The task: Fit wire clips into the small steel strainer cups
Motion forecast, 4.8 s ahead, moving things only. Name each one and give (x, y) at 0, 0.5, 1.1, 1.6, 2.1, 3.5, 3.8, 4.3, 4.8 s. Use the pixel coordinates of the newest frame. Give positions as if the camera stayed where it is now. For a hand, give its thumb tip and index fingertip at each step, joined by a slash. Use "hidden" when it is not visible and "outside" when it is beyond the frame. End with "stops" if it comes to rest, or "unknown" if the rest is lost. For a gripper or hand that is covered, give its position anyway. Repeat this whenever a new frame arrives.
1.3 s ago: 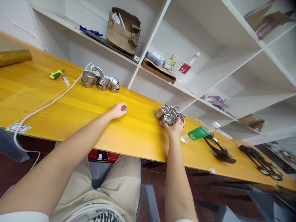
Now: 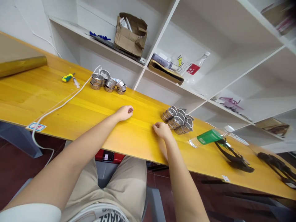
small steel strainer cup: (121, 85) (126, 85) (129, 94) (132, 102) (135, 106) (142, 104) (134, 104) (132, 108) (131, 104)
left hand: (131, 114)/(133, 112) (129, 89)/(127, 77) (130, 100)/(129, 97) (128, 97)/(128, 96) (130, 104)/(132, 102) (126, 109)/(128, 100) (133, 112)/(133, 96) (131, 110)/(137, 100) (128, 108)/(134, 99)
right hand: (154, 125)/(154, 128) (131, 109)/(130, 111) (133, 108)/(132, 110) (129, 110)/(136, 100) (128, 109)/(135, 102) (135, 104)/(143, 100) (127, 108)/(136, 98) (133, 108)/(133, 106) (128, 112)/(126, 112)

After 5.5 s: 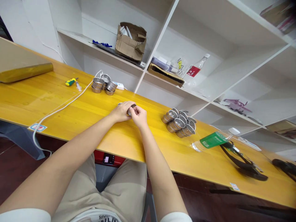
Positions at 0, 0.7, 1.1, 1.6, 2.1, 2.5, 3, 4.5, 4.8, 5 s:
small steel strainer cup: (131, 110) (131, 111) (131, 109) (121, 101) (118, 102) (121, 104) (119, 107) (113, 106) stops
small steel strainer cup: (120, 104) (120, 104) (120, 104) (120, 104) (120, 104) (128, 108) (127, 108) (129, 108) stops
left hand: (132, 115)/(136, 105) (132, 114)/(136, 105) (132, 114)/(135, 103) (126, 104)/(119, 94) (123, 102)/(114, 95) (125, 107)/(120, 100) (122, 111)/(121, 104) (129, 111)/(133, 102) stops
right hand: (130, 108)/(133, 114) (131, 106)/(136, 114) (139, 101)/(142, 111) (128, 109)/(129, 113) (128, 115)/(127, 117) (130, 115)/(129, 116) (129, 116)/(129, 115) (132, 105)/(132, 107) (133, 101)/(133, 110) (133, 102)/(135, 111)

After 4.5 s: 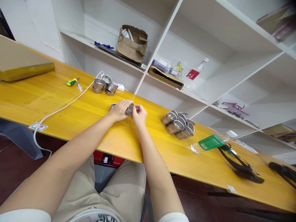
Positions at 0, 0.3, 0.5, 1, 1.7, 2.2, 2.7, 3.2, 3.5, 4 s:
small steel strainer cup: (130, 109) (130, 110) (130, 110) (130, 111) (129, 107) (120, 98) (119, 104) stops
left hand: (130, 112)/(134, 103) (130, 112)/(134, 105) (131, 112)/(135, 105) (131, 112)/(135, 105) (130, 112)/(132, 102) (124, 102)/(119, 93) (122, 108)/(119, 99) (122, 109)/(120, 103) (123, 110)/(121, 101) (122, 105)/(121, 101)
right hand: (133, 106)/(133, 108) (133, 102)/(133, 111) (134, 103)/(136, 112) (134, 104)/(137, 112) (137, 101)/(138, 111) (143, 102)/(140, 106) unknown

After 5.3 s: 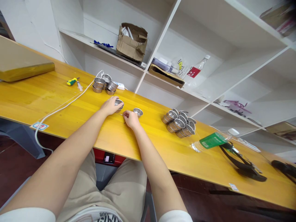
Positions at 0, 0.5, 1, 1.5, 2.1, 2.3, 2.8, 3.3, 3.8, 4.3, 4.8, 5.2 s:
small steel strainer cup: (138, 113) (136, 111) (132, 106) (129, 107) (130, 111) (131, 111) (131, 111) (132, 111) (124, 99) (119, 98) stops
left hand: (123, 104)/(120, 99) (123, 103)/(120, 98) (126, 111)/(133, 102) (129, 111)/(134, 103) (131, 116)/(135, 107) (131, 116)/(134, 109) (134, 115)/(135, 111) (135, 116)/(137, 108) (128, 104)/(124, 93) (124, 102)/(118, 91) stops
right hand: (125, 116)/(122, 115) (131, 109)/(132, 107) (129, 109)/(128, 111) (128, 108)/(128, 113) (133, 104)/(135, 114) (134, 104)/(136, 113) (135, 103)/(137, 112) (137, 103)/(140, 111) (144, 105)/(141, 108) (125, 114)/(124, 116) (123, 116)/(122, 116) (124, 115)/(121, 114)

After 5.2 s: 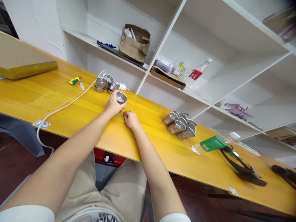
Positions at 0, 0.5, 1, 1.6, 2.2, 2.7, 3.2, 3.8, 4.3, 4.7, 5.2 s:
left hand: (125, 103)/(120, 92) (125, 103)/(121, 92) (125, 103)/(120, 92) (125, 102)/(120, 92) (125, 105)/(122, 100) (125, 102)/(121, 95) (125, 103)/(121, 95) (119, 97)/(118, 94) (119, 96)/(118, 95) (119, 97)/(118, 95) (126, 104)/(120, 94)
right hand: (125, 115)/(122, 115) (127, 116)/(122, 113) (127, 117)/(122, 114) (131, 113)/(127, 110) stops

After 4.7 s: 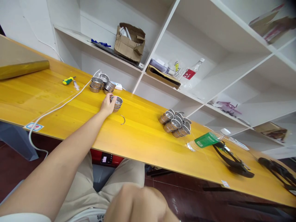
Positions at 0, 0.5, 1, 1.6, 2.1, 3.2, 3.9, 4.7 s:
small steel strainer cup: (117, 101) (117, 100) (118, 101) (118, 101) (118, 100) (116, 100) (116, 98) (126, 109)
curved wire clip: (124, 119) (124, 119) (124, 119) (124, 118) (126, 118) (131, 110) (131, 110) (136, 110)
left hand: (116, 97)/(114, 95) (123, 104)/(116, 95) (122, 105)/(116, 95) (122, 105)/(116, 95) (122, 105)/(116, 95) (120, 104)/(115, 94) (120, 103)/(116, 92) (127, 114)/(129, 101)

